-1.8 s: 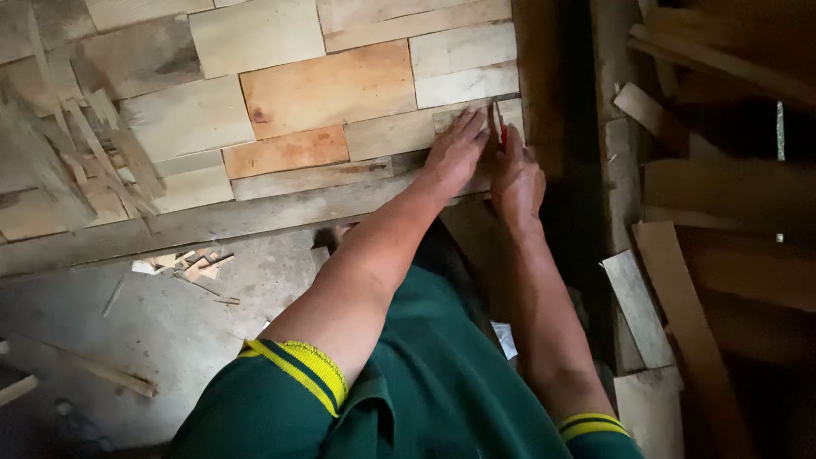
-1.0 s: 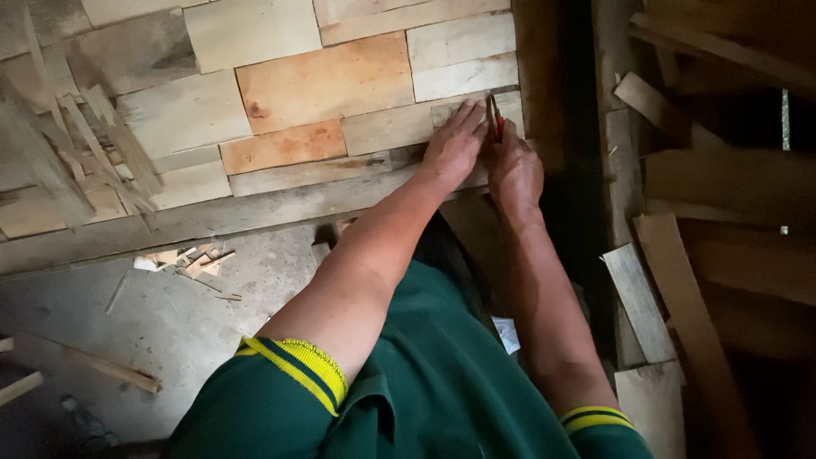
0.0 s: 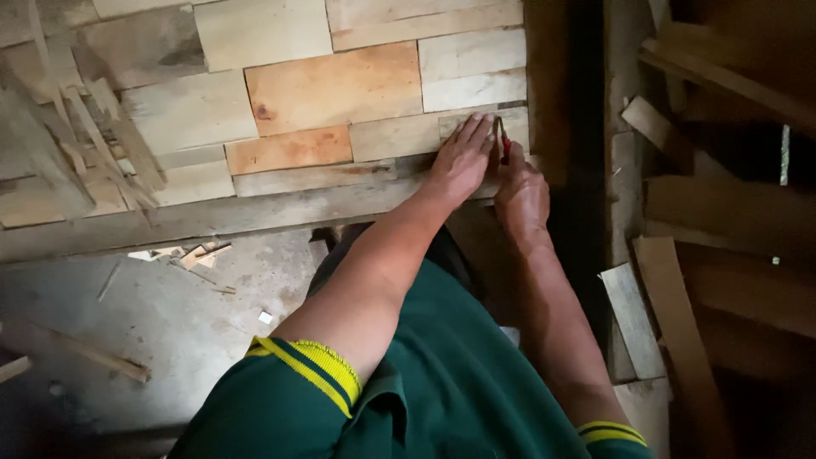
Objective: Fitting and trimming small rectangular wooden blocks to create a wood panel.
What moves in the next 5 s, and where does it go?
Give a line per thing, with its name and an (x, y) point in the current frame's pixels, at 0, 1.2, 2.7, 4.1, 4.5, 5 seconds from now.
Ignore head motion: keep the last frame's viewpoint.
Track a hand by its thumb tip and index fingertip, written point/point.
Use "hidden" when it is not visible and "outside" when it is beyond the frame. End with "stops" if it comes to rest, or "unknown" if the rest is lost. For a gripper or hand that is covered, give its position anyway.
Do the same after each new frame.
red utility knife: (505, 144) (507, 178) (543, 145) (408, 130) (381, 101) (376, 95)
gray-stained wood block: (467, 134) (468, 131) (477, 134) (353, 104) stops
left hand: (481, 157)/(489, 134) (486, 152)/(489, 133) (455, 149)/(443, 130) (339, 112)/(324, 109) (375, 107)/(376, 77) (377, 104)/(375, 73)
right hand: (505, 170)/(505, 142) (514, 200)/(512, 178) (536, 167)/(540, 148) (410, 147)/(413, 115) (386, 121)/(382, 84) (373, 113)/(377, 79)

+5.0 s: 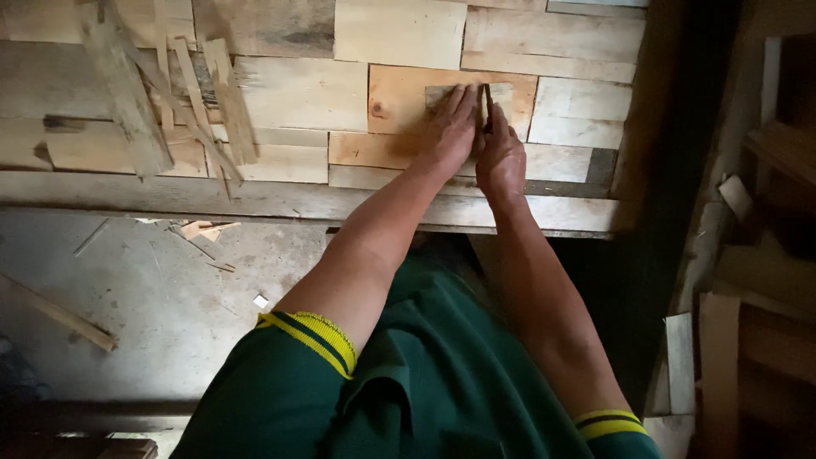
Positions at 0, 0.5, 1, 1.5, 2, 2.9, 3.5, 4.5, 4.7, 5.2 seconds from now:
red utility knife: (490, 115) (489, 112) (488, 110) (490, 110) (489, 111) (495, 117) (493, 129) (492, 158) (490, 157) (483, 164)
left hand: (471, 122)/(477, 93) (472, 118)/(477, 91) (468, 119)/(475, 92) (478, 133)/(477, 109) (469, 124)/(476, 88) (469, 126)/(476, 90) (472, 126)/(479, 90) (490, 109)/(480, 93) (483, 112)/(483, 102) (485, 105)/(473, 86)
right hand: (481, 130)/(495, 100) (482, 126)/(496, 99) (481, 128)/(493, 95) (491, 137)/(496, 98) (492, 134)/(492, 98) (494, 142)/(494, 110) (493, 155)/(494, 122) (493, 187)/(494, 154) (493, 183)/(494, 151) (490, 196)/(489, 158)

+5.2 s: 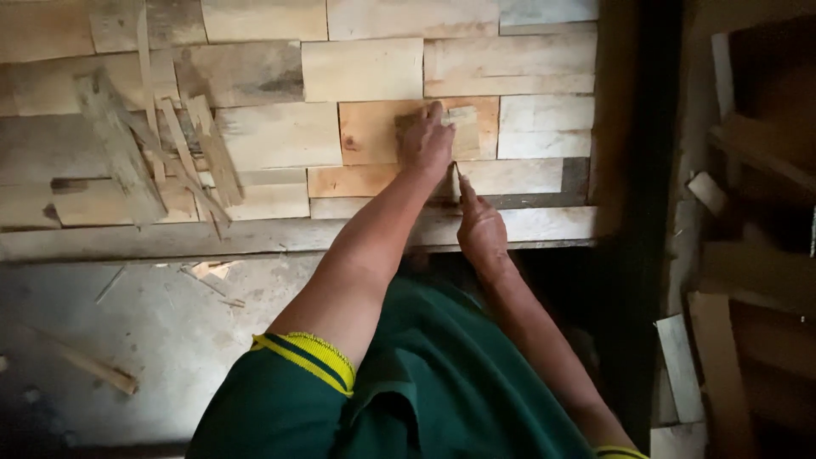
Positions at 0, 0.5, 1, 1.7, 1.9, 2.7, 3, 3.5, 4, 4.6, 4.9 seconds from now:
red utility knife: (460, 182) (479, 145) (494, 117) (558, 161) (600, 186) (609, 167) (603, 166) (591, 163) (605, 160) (594, 193) (592, 198)
gray-stained wood block: (422, 136) (420, 134) (420, 132) (422, 136) (422, 136) (431, 110) stops
small wood block offcut: hidden (466, 126) (467, 122) (524, 159) (564, 186) (570, 170) (566, 165) (560, 160) stops
left hand: (456, 125)/(442, 108) (439, 128)/(441, 115) (441, 129)/(434, 102) (442, 138)/(448, 126) (441, 141)/(440, 128) (522, 197)/(530, 182) (538, 187)/(543, 173) (532, 183)/(546, 170) (528, 182)/(545, 168) (526, 178)/(543, 169) (521, 180)/(543, 169)
right hand: (470, 213)/(465, 176) (476, 159)/(492, 133) (481, 136)/(486, 133) (539, 172)/(544, 169) (579, 199)/(587, 194) (583, 176)/(597, 165) (576, 171)/(584, 164) (566, 167)/(580, 165) (582, 171)/(598, 157) (576, 200)/(586, 204) (569, 203)/(585, 200)

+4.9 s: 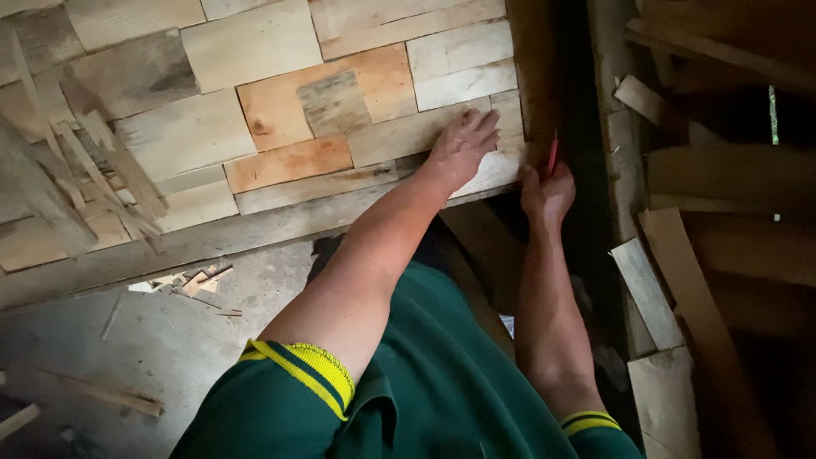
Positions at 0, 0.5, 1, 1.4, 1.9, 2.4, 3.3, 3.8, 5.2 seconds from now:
red utility knife: (552, 156) (538, 133) (548, 135) (559, 146) (543, 134) (542, 134) (457, 147) (365, 95) (242, 146)
gray-stained wood block: (334, 103) (334, 103) (334, 103) (334, 103) (334, 103) (334, 103) (334, 103) (320, 116) (158, 163)
small wood block offcut: (506, 116) (507, 118) (512, 117) (513, 121) (512, 114) (515, 115) (503, 137) stops
pale narrow wood strip: (125, 164) (125, 164) (125, 164) (125, 164) (125, 164) (125, 164) (125, 164) (125, 164) (114, 189)
left hand: (472, 151)/(495, 135) (472, 151)/(494, 133) (477, 151)/(501, 133) (476, 151)/(503, 124) (473, 155)/(503, 104) (470, 156)/(504, 103) (280, 247)/(268, 232) (195, 258)/(182, 254) (131, 242)/(137, 241)
right hand: (527, 167)/(545, 160) (503, 148)/(535, 144) (514, 144)/(538, 135) (535, 151)/(551, 145) (517, 142)/(535, 140) (515, 145)/(541, 138) (454, 172)/(455, 159) (342, 132)/(383, 106) (235, 168)/(243, 162)

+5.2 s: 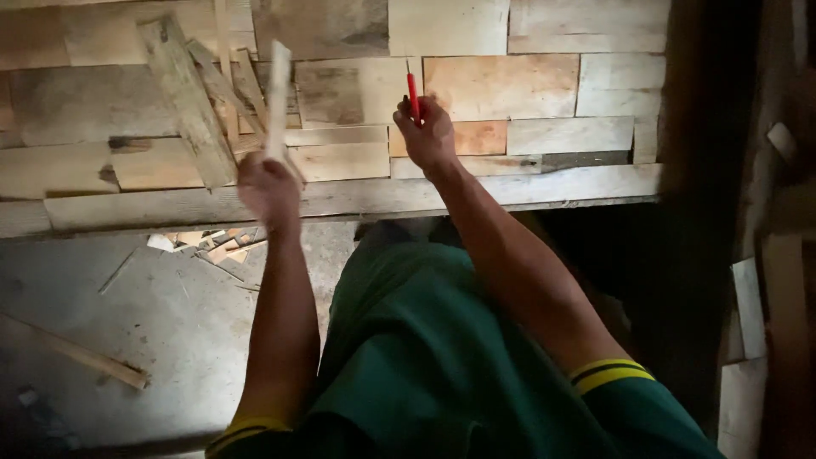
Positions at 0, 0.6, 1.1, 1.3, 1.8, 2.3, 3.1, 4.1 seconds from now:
red utility knife: (413, 96) (591, 200) (634, 213) (640, 200) (638, 182) (639, 177) (643, 176) (646, 173)
pale narrow wood strip: (277, 105) (470, 139) (548, 174) (556, 171) (561, 171) stops
left hand: (266, 161)/(272, 161) (423, 155)/(422, 156) (503, 171)/(504, 168) (511, 168)/(513, 165) (519, 166)/(520, 163) (520, 165)/(521, 159) (512, 168)/(511, 166) (520, 175)/(516, 166)
right hand: (398, 114)/(405, 111) (569, 198)/(572, 199) (608, 209)/(613, 208) (609, 195)/(617, 195) (604, 175)/(618, 178) (606, 173)/(626, 172) (607, 175)/(633, 177) (611, 171)/(639, 174)

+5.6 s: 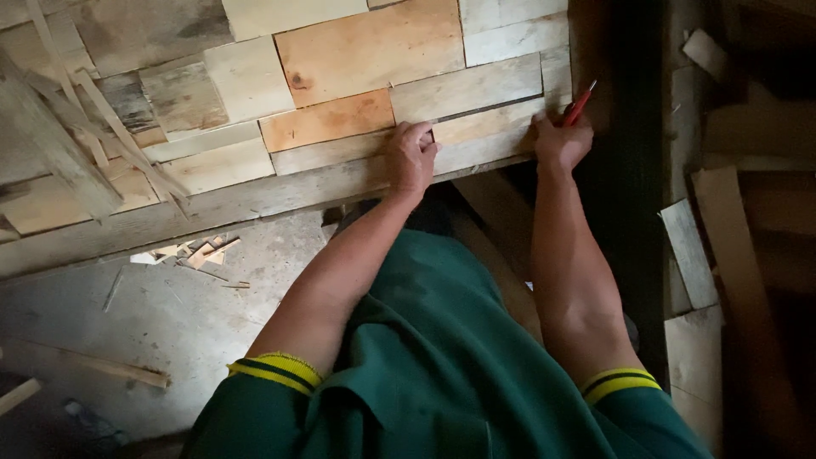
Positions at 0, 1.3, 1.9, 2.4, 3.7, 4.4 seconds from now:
red utility knife: (578, 107) (467, 143) (459, 140) (457, 137) (453, 141) (456, 156)
left hand: (438, 146)/(432, 127) (430, 162)/(437, 139) stops
right hand: (537, 113)/(557, 110) (455, 167)/(472, 141) (455, 175)/(464, 134) (452, 172)/(464, 134) (458, 180)/(459, 136) (457, 208)/(460, 156)

